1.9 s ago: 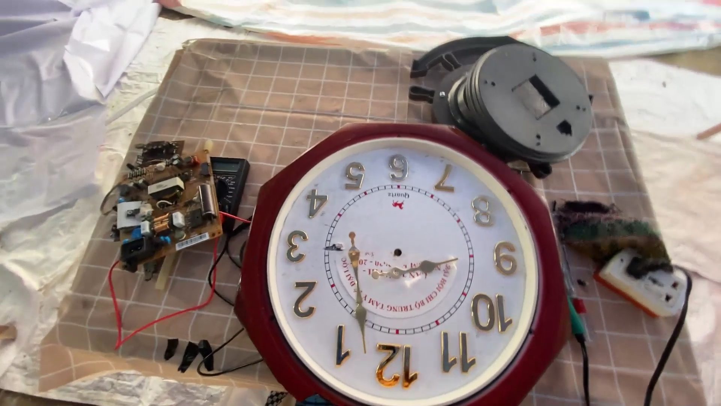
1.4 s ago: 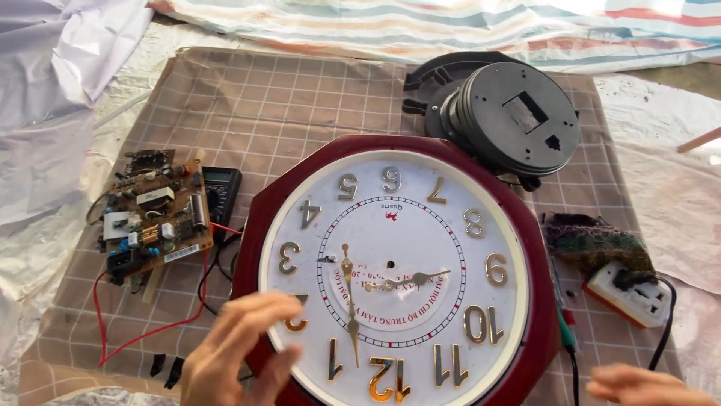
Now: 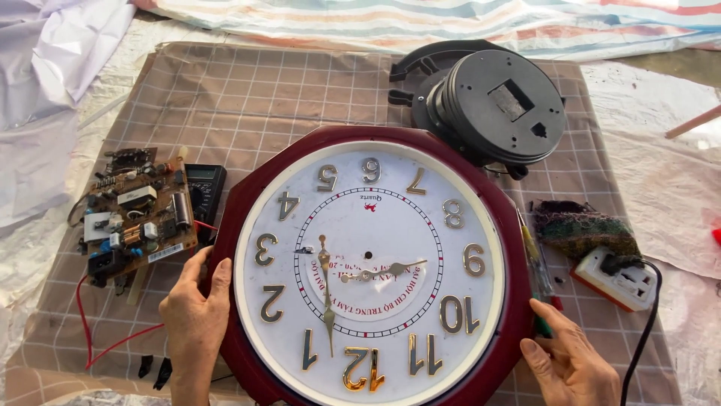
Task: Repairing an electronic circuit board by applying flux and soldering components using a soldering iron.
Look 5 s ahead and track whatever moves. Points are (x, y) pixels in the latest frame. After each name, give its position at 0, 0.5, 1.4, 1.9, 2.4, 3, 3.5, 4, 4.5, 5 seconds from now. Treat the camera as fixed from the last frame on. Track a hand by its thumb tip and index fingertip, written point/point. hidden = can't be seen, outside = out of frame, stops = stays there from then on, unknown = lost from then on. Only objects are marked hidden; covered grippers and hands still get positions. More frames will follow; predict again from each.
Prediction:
long gold minute hand: (328, 299) (328, 299) (328, 299) (328, 299) (328, 299) (328, 299) (328, 299) (328, 299) (328, 299) (387, 297)
short gold hour hand: (388, 272) (388, 272) (388, 272) (388, 272) (388, 272) (388, 272) (352, 264) (354, 212) (342, 307) (342, 307)
small white plastic shaft: hidden hidden hidden hidden hidden hidden (561, 345) (537, 351) (512, 358) (486, 365)
left hand: (227, 262)/(209, 248) (227, 266)/(210, 252) (226, 268)/(209, 256) (227, 270)/(208, 257) (226, 270)/(205, 257) (294, 264)/(283, 243) (331, 274)/(343, 269) (338, 233)/(335, 220) (317, 245)/(302, 230) (379, 306)/(380, 309)
right hand: (529, 337)/(540, 300) (544, 319)/(550, 293) (513, 292)/(530, 262) (495, 285)/(509, 254) (377, 299)/(372, 291) (530, 303)/(533, 294) (567, 336)/(569, 323) (559, 333)/(559, 330) (559, 334)/(561, 329) (491, 364)/(485, 353)

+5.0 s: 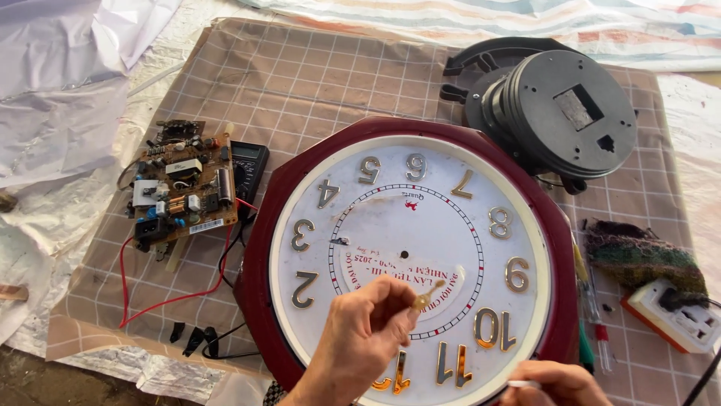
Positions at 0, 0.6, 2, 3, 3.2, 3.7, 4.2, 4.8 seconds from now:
long gold minute hand: (424, 300) (480, 348) (414, 217) (552, 390) outside (662, 369) (633, 330) (604, 297)
small white plastic shaft: (518, 385) (472, 361) (487, 357) (481, 353) (473, 358) (604, 346) (580, 317) (561, 295)
left hand: (418, 310)/(418, 312) (462, 359)/(473, 350) (384, 244)/(388, 241) (481, 368)/(491, 372) (473, 373)/(480, 378) (287, 289)/(267, 263) (293, 265)/(241, 218) (277, 258)/(242, 226)
right hand: (524, 385)/(517, 372) (464, 377)/(481, 371) (492, 378)/(496, 358) (482, 369)/(490, 358) (476, 375)/(488, 370) (614, 360)/(617, 347) (592, 324)/(597, 317) (566, 297)/(571, 292)

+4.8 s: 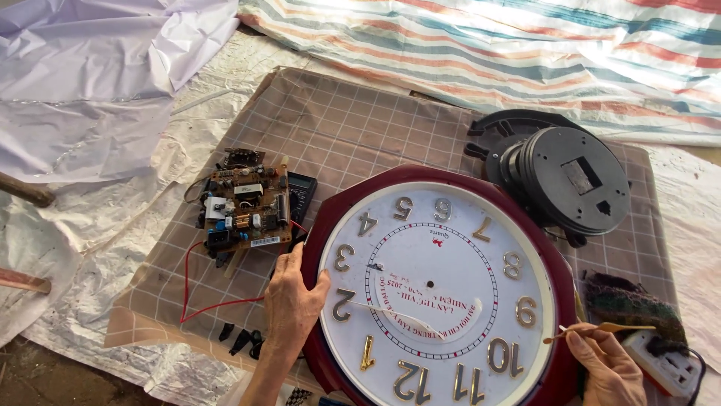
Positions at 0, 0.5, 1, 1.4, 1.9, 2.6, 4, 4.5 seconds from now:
red octagonal wall clock: (429, 292) (433, 287) (436, 138) (389, 86) (355, 112) (356, 133) stops
long gold minute hand: (598, 329) (620, 329) (687, 164) (633, 62) (474, 105) hidden (354, 134) (354, 134)
small white plastic shaft: (563, 329) (579, 328) hidden hidden hidden hidden hidden hidden
left hand: (325, 273)/(299, 243) (318, 270)/(292, 239) (278, 109)/(271, 93) (249, 53)/(248, 40) (262, 88)/(257, 86) (282, 118)/(267, 104) (303, 300)/(307, 283) (381, 292)/(389, 284)
right hand: (567, 331)/(571, 327) (584, 334)/(595, 325) (687, 160)/(709, 199) (609, 72)/(611, 79) (470, 110)/(475, 112) (438, 132)/(443, 133) (711, 256)/(698, 250) (689, 262)/(696, 242)

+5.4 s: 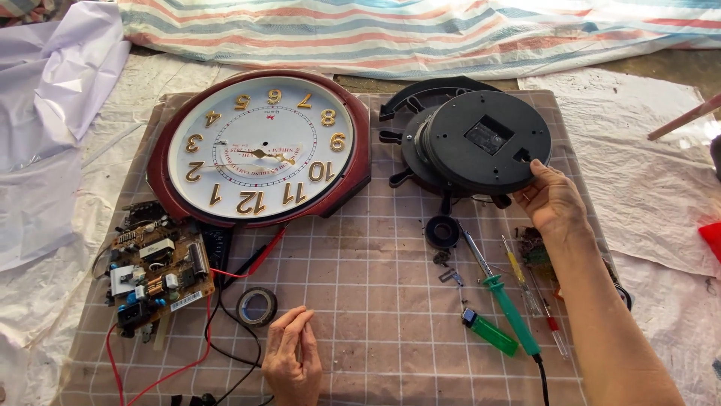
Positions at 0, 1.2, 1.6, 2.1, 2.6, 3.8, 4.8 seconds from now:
round black clock back cover: (488, 139) (387, 280) (383, 284) (359, 305) (356, 300) (390, 329) (389, 342)
left hand: (305, 323)/(311, 311) (431, 365)/(386, 292) (355, 352)/(356, 300) (321, 297)/(333, 278) (330, 342)/(342, 327) (400, 376)/(404, 365) outside/(365, 365)
right hand: (530, 165)/(533, 163) (456, 298)/(458, 283) (456, 331)/(457, 303) (460, 319)/(458, 305) (454, 324)/(446, 312) (443, 331)/(426, 297) (445, 346)/(440, 319)

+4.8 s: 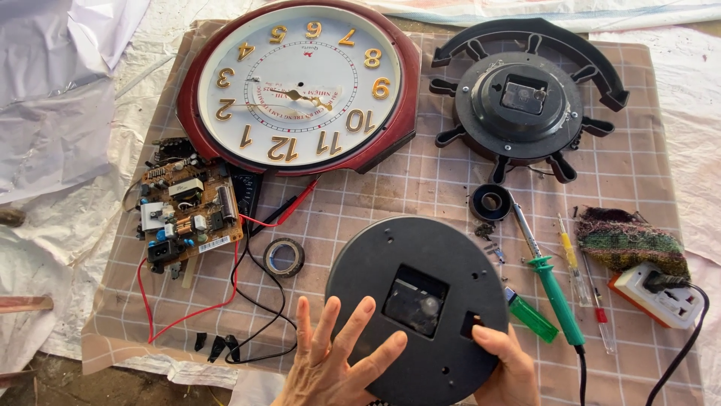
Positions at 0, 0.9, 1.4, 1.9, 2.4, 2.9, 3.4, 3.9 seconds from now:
round black clock back cover: (416, 309) (430, 319) (372, 285) (384, 285) (380, 285) (378, 285) (392, 281) (395, 267)
left hand: outside/(395, 333) (377, 323)/(366, 268) (324, 293)/(311, 266) (332, 289)/(322, 262) (340, 302)/(316, 261) (335, 306)/(312, 268) (347, 295)/(329, 261) (321, 306)/(303, 269)
right hand: (480, 322)/(474, 292) (480, 324)/(481, 300) (475, 334)/(473, 293) (470, 337)/(454, 316) (471, 334)/(457, 318) (473, 334)/(461, 319) stops

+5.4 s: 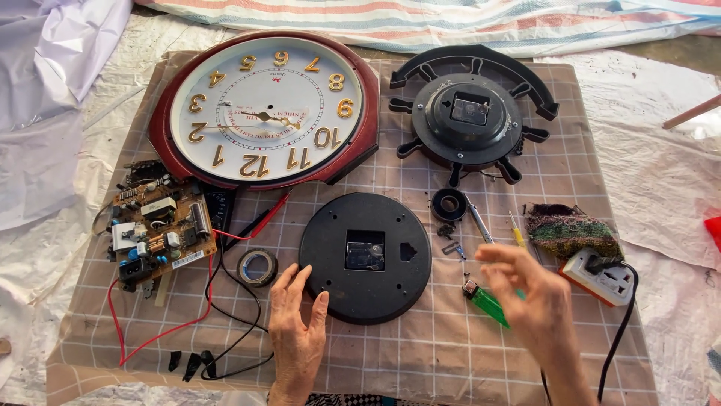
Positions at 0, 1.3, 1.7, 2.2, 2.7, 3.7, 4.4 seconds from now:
black tape roll: (448, 204) (461, 177) (446, 194) (444, 203) stops
green soldering iron: (487, 239) (487, 239) (487, 239) (487, 239) (501, 260) (531, 227) (551, 249)
bunch of small screws and metal parts: (449, 240) (451, 238) (457, 248) (466, 261) stops
left hand: (326, 294)/(312, 269) (437, 220)/(438, 195) (472, 270)/(478, 247) (373, 306)/(393, 277) (337, 292)/(318, 262) (323, 289)/(311, 263) (329, 288)/(318, 263)
right hand: (488, 273)/(480, 251) (461, 196)/(474, 179) (444, 214)/(455, 198) (478, 247)/(473, 226) (520, 310)/(522, 276) (570, 278)/(569, 250) (588, 311)/(589, 280)

